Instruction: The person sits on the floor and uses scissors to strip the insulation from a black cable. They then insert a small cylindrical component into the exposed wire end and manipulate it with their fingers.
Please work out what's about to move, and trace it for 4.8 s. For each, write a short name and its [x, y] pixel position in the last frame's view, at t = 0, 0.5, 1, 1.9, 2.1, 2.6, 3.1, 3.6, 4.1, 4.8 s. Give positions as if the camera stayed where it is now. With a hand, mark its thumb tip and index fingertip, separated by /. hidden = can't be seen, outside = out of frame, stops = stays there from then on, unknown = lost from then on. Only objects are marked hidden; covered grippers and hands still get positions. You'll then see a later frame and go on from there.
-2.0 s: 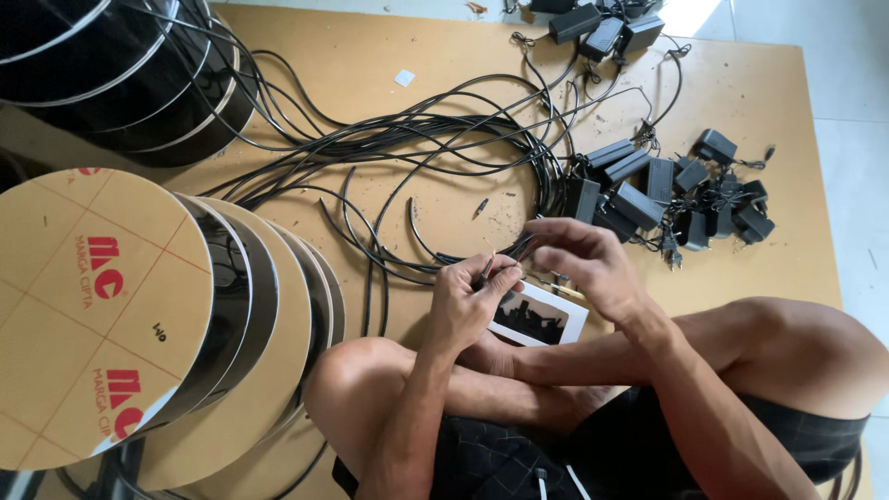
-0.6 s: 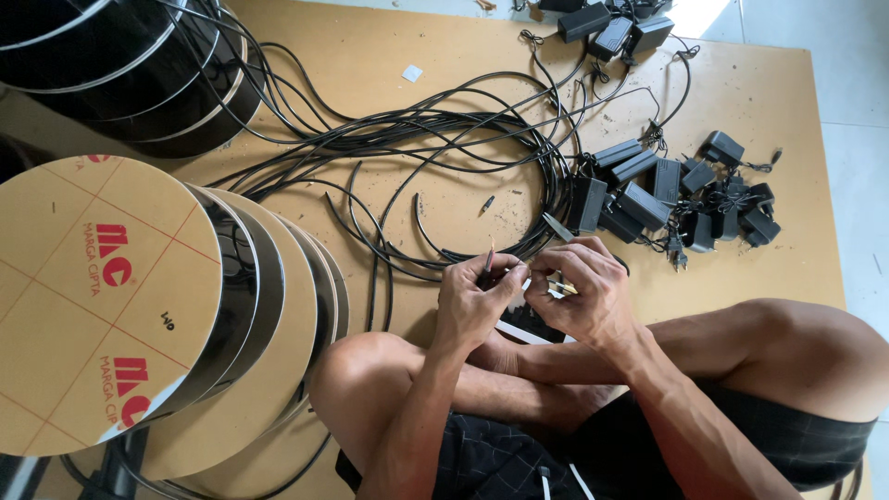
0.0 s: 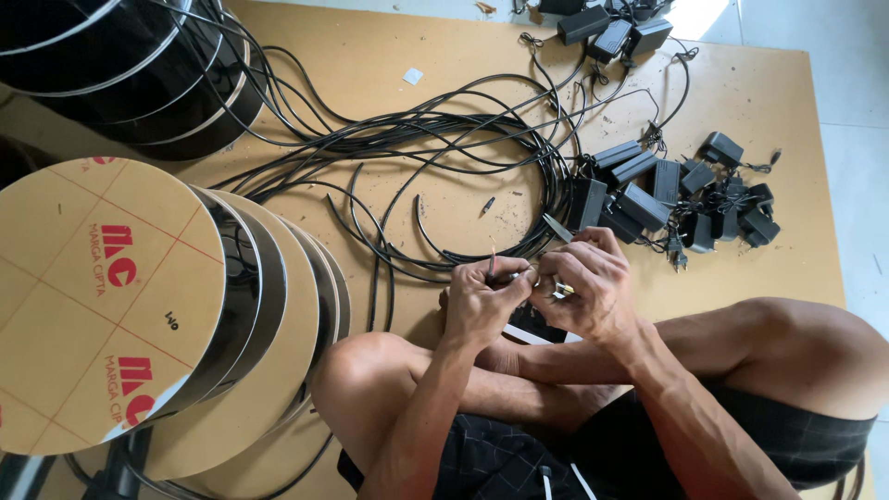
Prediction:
black adapter cable with stripped wire ends: [496, 281] [500, 279] [501, 287] [510, 287] [484, 280] [488, 272] [512, 264] [509, 256] stops
left hand: [531, 273]/[532, 270] [532, 277]/[532, 273] [535, 284]/[538, 285] [544, 285]/[545, 283] [521, 271]/[526, 269] [528, 260]/[528, 253] [494, 250]/[500, 248] [510, 248]/[518, 246] [499, 248]/[504, 243] [491, 251]/[500, 254]
right hand: [545, 268]/[542, 281] [589, 258]/[583, 258] [547, 273]/[540, 276] [587, 266]/[582, 267] [632, 217]/[624, 229] [499, 263]/[494, 261] [526, 246]/[526, 250] [512, 244]/[511, 240] [517, 244]/[512, 243] [515, 244]/[517, 247]

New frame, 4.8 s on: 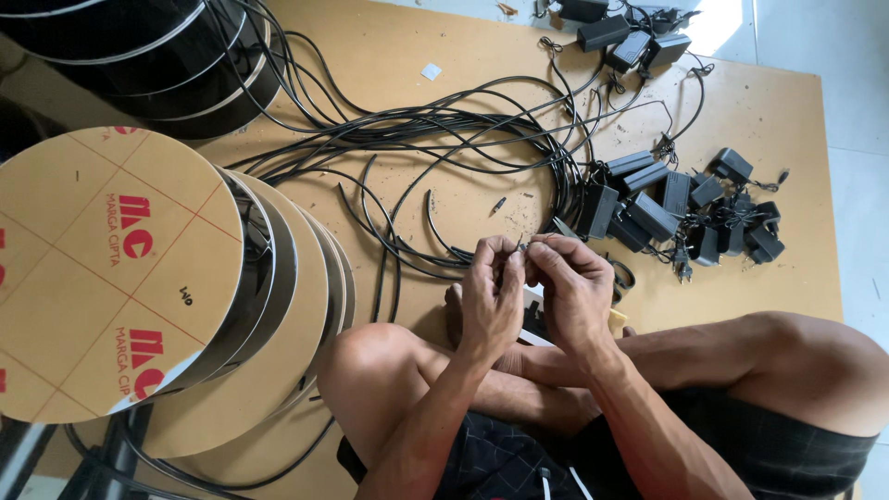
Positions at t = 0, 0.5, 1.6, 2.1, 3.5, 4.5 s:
left hand: [510, 252]/[519, 255] [499, 245]/[503, 245] [509, 247]/[508, 246] [508, 249]/[506, 246] [535, 262]/[529, 265] [545, 267]/[540, 265]
right hand: [533, 246]/[535, 249] [538, 247]/[544, 241] [514, 268]/[522, 258] [518, 268]/[519, 256] [539, 260]/[552, 226] [547, 263]/[564, 237]

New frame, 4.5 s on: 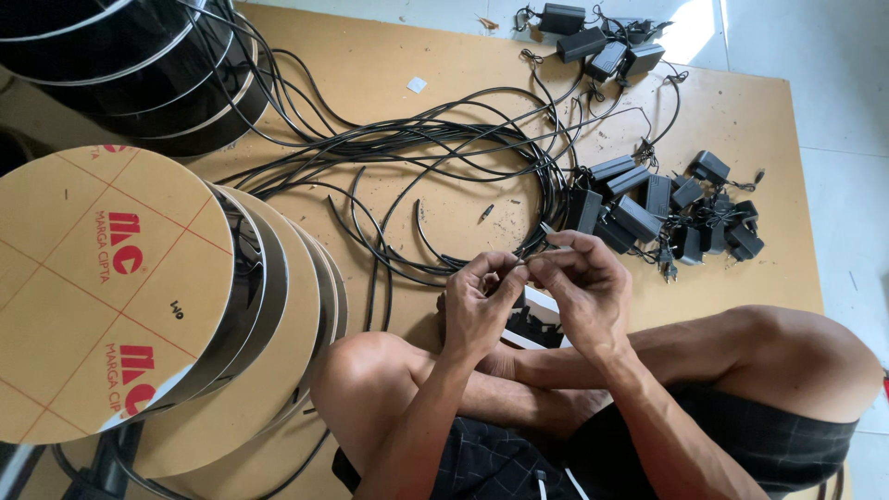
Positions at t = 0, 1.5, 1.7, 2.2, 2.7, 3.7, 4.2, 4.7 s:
right hand: [531, 264]/[546, 239] [542, 266]/[538, 272] [540, 270]/[539, 272] [550, 278]/[548, 289] [555, 283]/[551, 281] [551, 279]/[543, 294] [543, 285]/[539, 283] [560, 287]/[556, 281]

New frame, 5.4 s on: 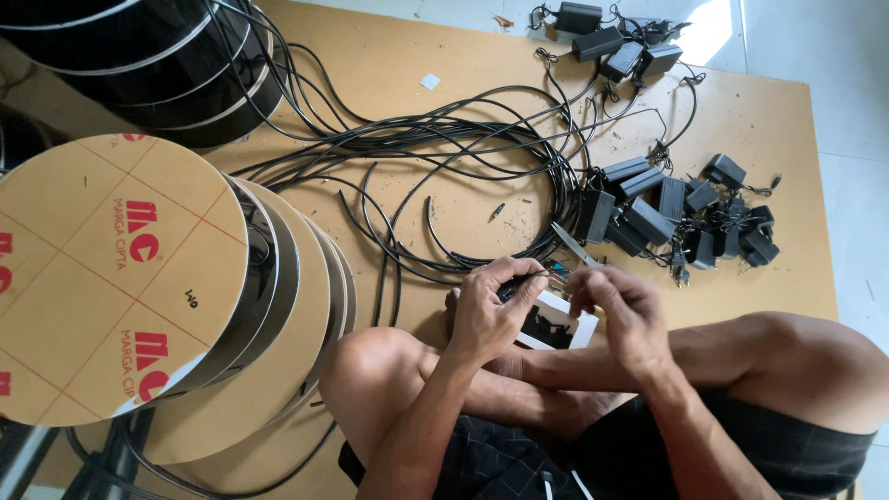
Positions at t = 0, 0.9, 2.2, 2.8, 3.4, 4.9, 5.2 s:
black adapter cable with stripped wire ends: [513, 286] [514, 285] [515, 289] [497, 276] [482, 268] [505, 269] [505, 268]
left hand: [543, 278]/[545, 277] [546, 278]/[547, 276] [550, 287]/[552, 280] [521, 270]/[528, 268] [502, 253]/[508, 254] [525, 261]/[530, 262] [529, 260]/[535, 260]
right hand: [592, 273]/[565, 283] [549, 285]/[556, 278] [561, 284]/[556, 287] [571, 248]/[565, 237] [559, 325]/[553, 320] [548, 262]/[554, 252] [547, 263]/[553, 253]

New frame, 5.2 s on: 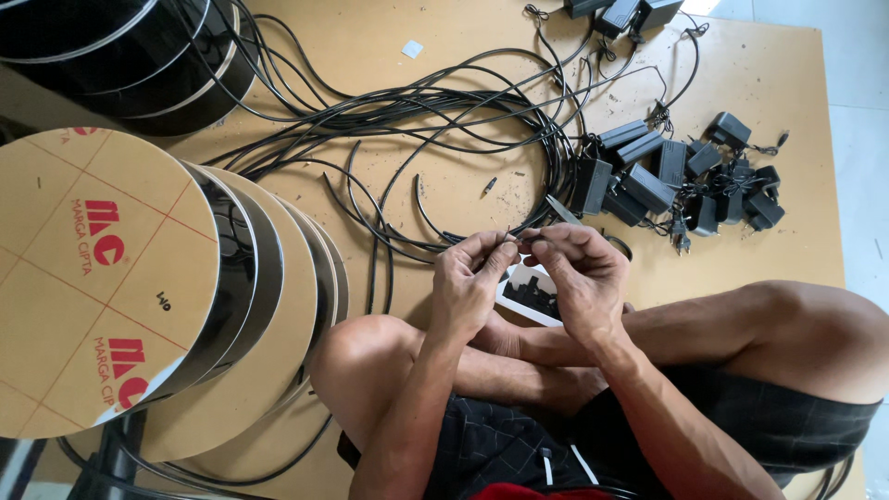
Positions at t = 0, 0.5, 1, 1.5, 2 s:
black adapter cable with stripped wire ends: [492, 253] [495, 257] [504, 261] [514, 263] [515, 271]
small black cylindrical sleeve: [526, 239] [525, 242] [528, 247] [539, 249] [539, 252]
left hand: [517, 243]/[524, 243] [515, 246]/[521, 245] [531, 257]/[531, 245] [539, 271]/[508, 201] [530, 270]/[508, 208]
right hand: [536, 245]/[543, 234] [526, 253]/[531, 239] [529, 260]/[534, 246] [546, 252]/[547, 235] [544, 261]/[545, 248]

